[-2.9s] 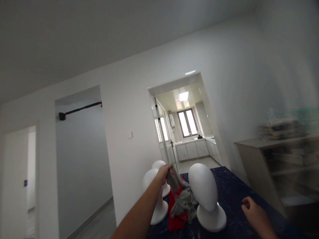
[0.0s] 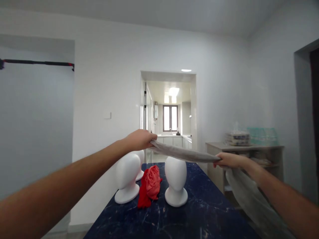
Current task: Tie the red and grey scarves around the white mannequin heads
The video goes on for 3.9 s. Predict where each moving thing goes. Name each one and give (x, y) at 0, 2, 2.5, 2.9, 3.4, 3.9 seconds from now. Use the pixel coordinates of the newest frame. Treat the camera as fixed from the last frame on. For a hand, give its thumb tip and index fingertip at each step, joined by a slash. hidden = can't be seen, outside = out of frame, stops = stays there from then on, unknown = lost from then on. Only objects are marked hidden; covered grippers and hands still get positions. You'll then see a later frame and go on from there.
grey scarf: (219, 163) hidden (211, 198) (210, 199) (213, 211) (209, 210)
white mannequin head: (176, 179) (176, 179) (176, 179) (176, 179) (176, 179) (169, 176)

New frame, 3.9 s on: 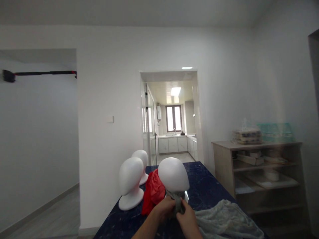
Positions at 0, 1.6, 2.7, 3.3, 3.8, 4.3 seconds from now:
grey scarf: (219, 219) (188, 214) (180, 220) (179, 209) (184, 220) (189, 217)
white mannequin head: (174, 180) (175, 182) (176, 184) (176, 183) (178, 184) (182, 187)
left hand: (183, 202)/(182, 202) (171, 198)/(171, 200) outside/(177, 231) (181, 203)/(168, 190) (184, 199)/(175, 185) (181, 223)/(176, 190)
right hand: (177, 211)/(176, 199) (187, 212)/(182, 205) (186, 208)/(184, 204) (179, 228)/(179, 219) (192, 238)/(184, 235) (204, 232)/(199, 234)

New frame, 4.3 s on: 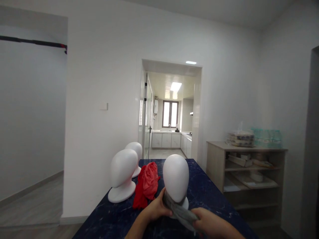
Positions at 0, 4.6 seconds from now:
grey scarf: (181, 212) (195, 172)
white mannequin head: (176, 183) (187, 156)
left hand: (173, 217)/(169, 185) (181, 217)/(181, 211)
right hand: (196, 228)/(191, 229) (193, 185)/(196, 177)

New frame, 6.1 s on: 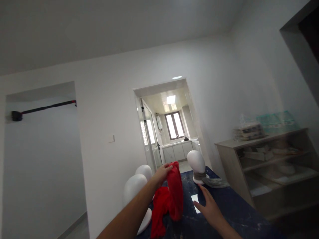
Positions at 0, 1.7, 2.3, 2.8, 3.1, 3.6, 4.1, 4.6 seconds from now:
coral red scarf: (174, 191) (241, 231) (239, 227) (231, 210) (223, 211) (221, 215) (213, 218) (218, 186)
white mannequin head: (136, 196) (165, 199) (179, 208) (174, 215) (170, 222) stops
left hand: (175, 164)/(175, 166) (174, 214)/(163, 205) (190, 224)/(178, 214) unknown
right hand: (196, 200)/(197, 185) (246, 210)/(243, 201) (245, 206)/(242, 199) (227, 179)/(225, 182) (219, 174)/(215, 179) (236, 203)/(231, 209) (213, 200)/(208, 174) (216, 185)/(216, 185)

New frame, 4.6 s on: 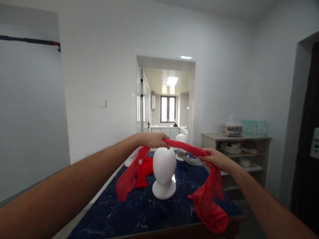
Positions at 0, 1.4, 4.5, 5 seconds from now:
coral red scarf: (199, 159) (193, 153) (165, 193) (165, 194)
left hand: (169, 150)/(168, 150) (189, 119)/(189, 122) (158, 195)/(162, 185) unknown
right hand: (199, 158)/(198, 159) (188, 149)/(183, 148) (168, 180)/(167, 178) (170, 183)/(172, 185)

